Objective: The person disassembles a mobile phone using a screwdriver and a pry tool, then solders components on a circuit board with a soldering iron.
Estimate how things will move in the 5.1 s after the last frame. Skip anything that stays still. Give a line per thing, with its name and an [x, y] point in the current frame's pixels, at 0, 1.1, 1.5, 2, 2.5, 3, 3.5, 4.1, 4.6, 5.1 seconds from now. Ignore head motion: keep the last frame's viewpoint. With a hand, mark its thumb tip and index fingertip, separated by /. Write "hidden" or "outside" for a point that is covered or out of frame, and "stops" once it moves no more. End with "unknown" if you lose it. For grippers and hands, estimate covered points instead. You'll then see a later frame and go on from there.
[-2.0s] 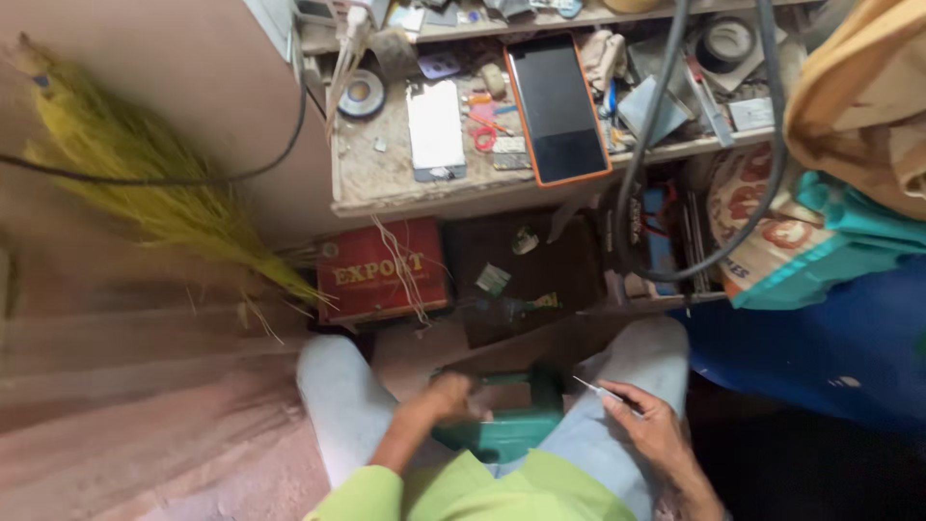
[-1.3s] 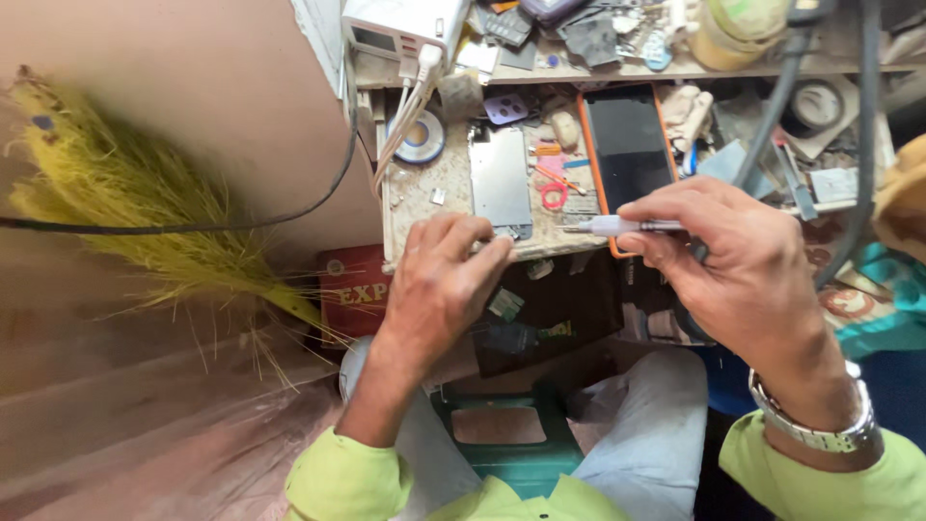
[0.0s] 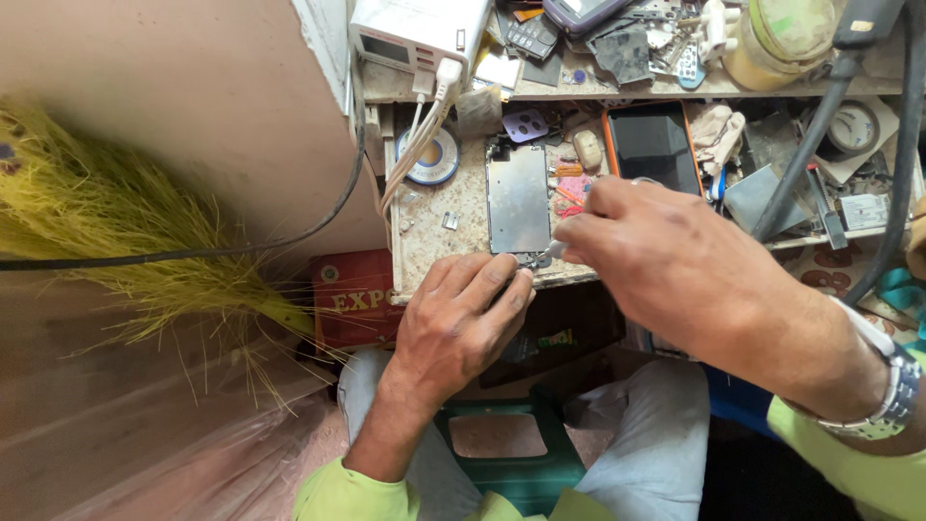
grey precision screwdriver: [557, 249] [530, 222] [553, 247] [544, 251] [550, 250] [516, 236] [478, 236] [546, 248] [543, 246] [536, 249]
left hand: [526, 299]/[524, 275] [520, 305]/[524, 279] [523, 304]/[524, 278] [523, 300]/[525, 276] [525, 301]/[526, 277] [473, 288]/[461, 271] [454, 261]/[447, 250] [444, 260]/[436, 245] [489, 305]/[487, 279] [496, 308]/[497, 272]
right hand: [590, 260]/[567, 238] [567, 270]/[555, 227] [570, 268]/[552, 222] [564, 267]/[553, 227] [578, 257]/[554, 243] [515, 246]/[506, 224] [483, 254]/[470, 226] [553, 264]/[541, 236] stops

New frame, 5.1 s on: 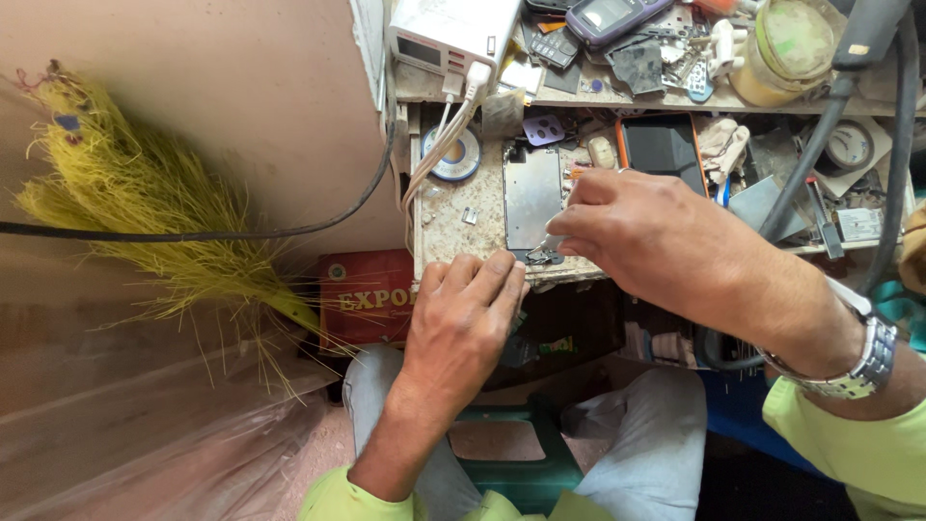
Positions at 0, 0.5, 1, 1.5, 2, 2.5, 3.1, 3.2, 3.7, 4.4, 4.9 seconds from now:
grey precision screwdriver: [556, 240] hidden hidden hidden [545, 240] [541, 236] [491, 224] [491, 223] [619, 209] [610, 256] [605, 253]
left hand: [512, 297]/[515, 263] [519, 298]/[516, 264] [511, 306]/[518, 263] [513, 301]/[516, 263] [522, 292]/[515, 262] [518, 293]/[511, 266] [469, 249]/[457, 230] [471, 247]/[461, 232] [488, 255]/[484, 239] [531, 262]/[526, 255] [533, 269]/[529, 254]
right hand: [566, 255]/[556, 230] [566, 264]/[546, 249] [553, 254]/[521, 236] [559, 261]/[543, 224] [568, 255]/[543, 224] [565, 227]/[536, 219] [501, 239]/[486, 210] [499, 240]/[487, 211] [629, 224]/[625, 194] [615, 270]/[615, 242] [613, 264]/[610, 238]

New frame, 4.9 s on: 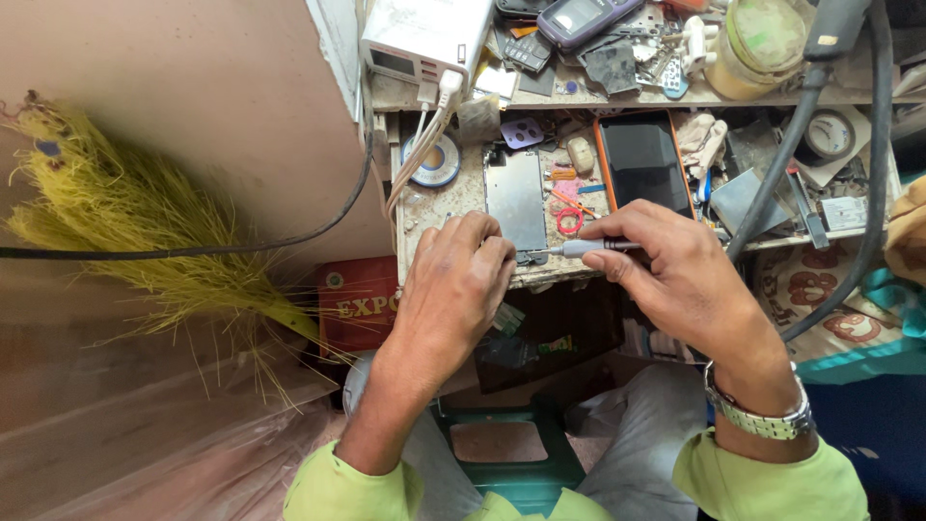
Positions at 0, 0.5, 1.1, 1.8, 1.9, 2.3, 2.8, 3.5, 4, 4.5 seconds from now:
grey precision screwdriver: [584, 247] [585, 248] [611, 244] [615, 245] [622, 242] [642, 251] [568, 263] [568, 244] [615, 262] [603, 273]
phone screen assembly with metal back: [517, 201] [517, 201] [517, 201] [517, 201] [517, 201] [517, 201] [517, 201] [522, 197] [547, 204] [535, 206]
small metal bracket: [531, 256] [529, 257] [505, 254] [474, 252] [474, 252] [474, 252] hidden hidden hidden hidden
left hand: [513, 267]/[508, 252] [512, 262]/[506, 254] [457, 255]/[447, 245] [453, 262]/[462, 234] [427, 257]/[434, 226] [433, 257]/[430, 233] [491, 285]/[498, 226] [498, 269]/[490, 213] [529, 240]/[514, 212] [536, 242]/[536, 235]
right hand: [593, 258]/[588, 233] [593, 256]/[588, 231] [618, 250]/[617, 232] [639, 265]/[610, 242] [632, 272]/[607, 240] [605, 264]/[599, 257] [555, 272]/[554, 237] [536, 255]/[541, 238] [580, 274]/[584, 249] [572, 288]/[565, 285]

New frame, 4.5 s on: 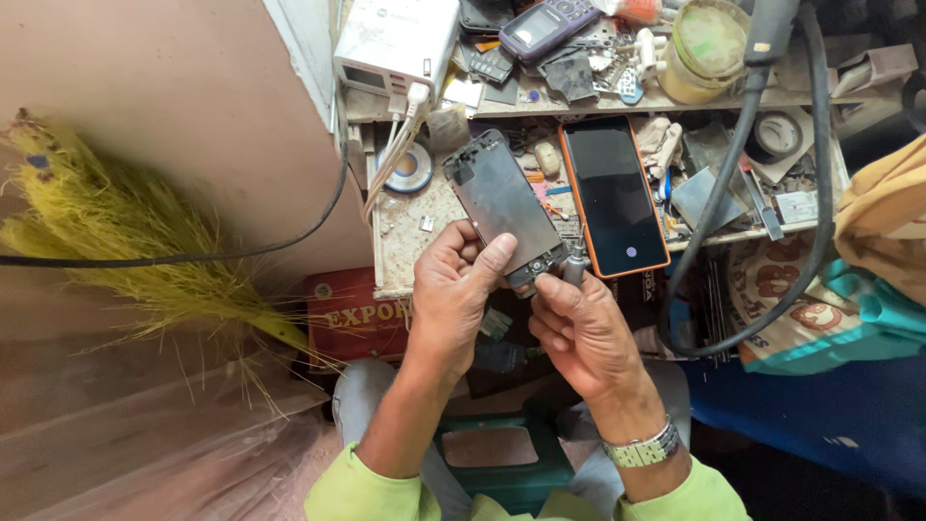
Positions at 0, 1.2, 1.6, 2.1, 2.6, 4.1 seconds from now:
grey precision screwdriver: [574, 268] [568, 265] [569, 264] [570, 265] [567, 271] [575, 308]
phone screen assembly with metal back: [505, 207] [495, 208] [496, 208] [497, 207] [486, 212] [492, 225]
left hand: [507, 240]/[508, 234] [506, 238]/[502, 231] [507, 238]/[504, 235] [506, 239]/[503, 233] [495, 240]/[490, 227] [489, 252]/[489, 216]
right hand: [546, 283]/[540, 281] [546, 278]/[547, 283] [547, 277]/[543, 283] [547, 276]/[542, 280] [541, 281]/[535, 277] [552, 312]/[549, 277]

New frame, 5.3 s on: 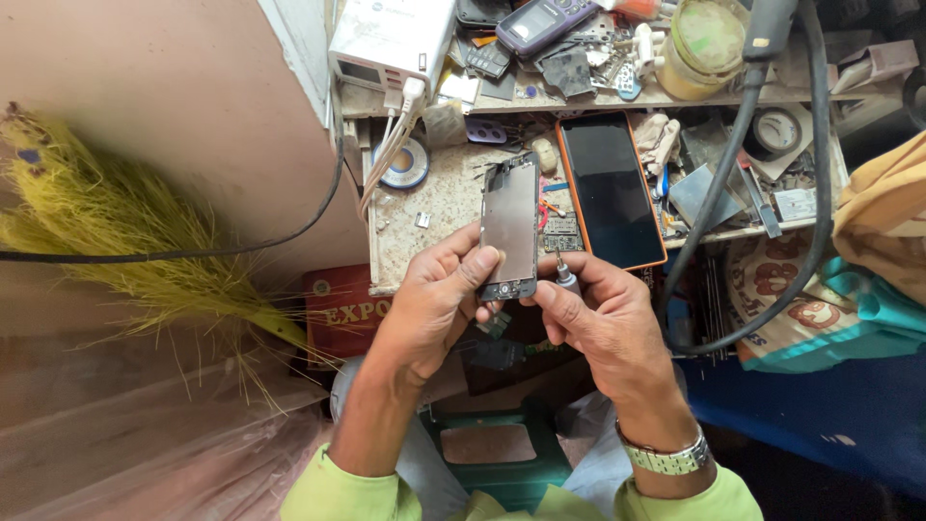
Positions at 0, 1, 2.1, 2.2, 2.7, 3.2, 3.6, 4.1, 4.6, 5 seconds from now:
grey precision screwdriver: [567, 281] [561, 265] [502, 213] stops
phone screen assembly with metal back: [509, 226] [481, 211] [438, 248] [444, 249] [450, 258] [475, 294] [475, 305] [480, 317] [472, 330] [476, 346]
left hand: [494, 248]/[516, 228] [473, 245]/[471, 205] [464, 270]/[462, 250] [466, 270]/[454, 245] [401, 228]/[472, 204] [442, 261]/[493, 251] [446, 265]/[501, 271] [442, 266]/[484, 270] [433, 279]/[499, 273] [433, 287]/[506, 293]
right hand: [545, 292]/[535, 270] [545, 278]/[553, 226] [515, 259]/[505, 224] [519, 255]/[508, 230] [518, 281]/[514, 262] [489, 251]/[483, 220] [488, 262]/[486, 234] [485, 269]/[480, 243] [533, 259]/[529, 244] [530, 287]/[525, 273]

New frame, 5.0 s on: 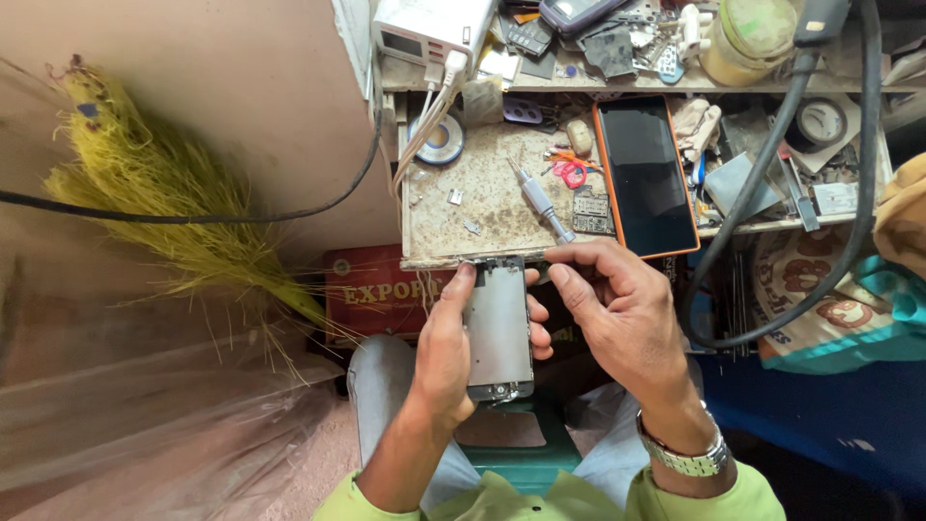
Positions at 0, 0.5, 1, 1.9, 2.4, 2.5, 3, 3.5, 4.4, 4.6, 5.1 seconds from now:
phone screen assembly with metal back: [498, 327] [517, 354] [514, 355] [499, 341] [493, 344] [495, 346] [497, 337] [495, 334] [479, 317] stops
red and metal utility knife: [797, 190] [797, 190] [797, 190] [787, 164] [832, 263] [843, 286] [596, 306] [573, 335] [562, 375] [560, 374] [568, 363]
left hand: [459, 265]/[530, 276] [499, 305]/[537, 319] [499, 303]/[517, 299] [489, 292]/[511, 269] [455, 301]/[507, 263] [453, 300]/[509, 265] [449, 293]/[507, 264] [445, 295]/[499, 261] [424, 275]/[478, 239] stops
right hand: [557, 271]/[553, 256] [524, 305]/[524, 276] [526, 307]/[525, 284] [803, 199]/[811, 199] [892, 265]/[874, 271] [864, 276]/[834, 266] [598, 353]/[579, 350] [549, 367]/[546, 356] [578, 397]/[576, 357] [576, 397]/[574, 357] [591, 382]/[586, 349]

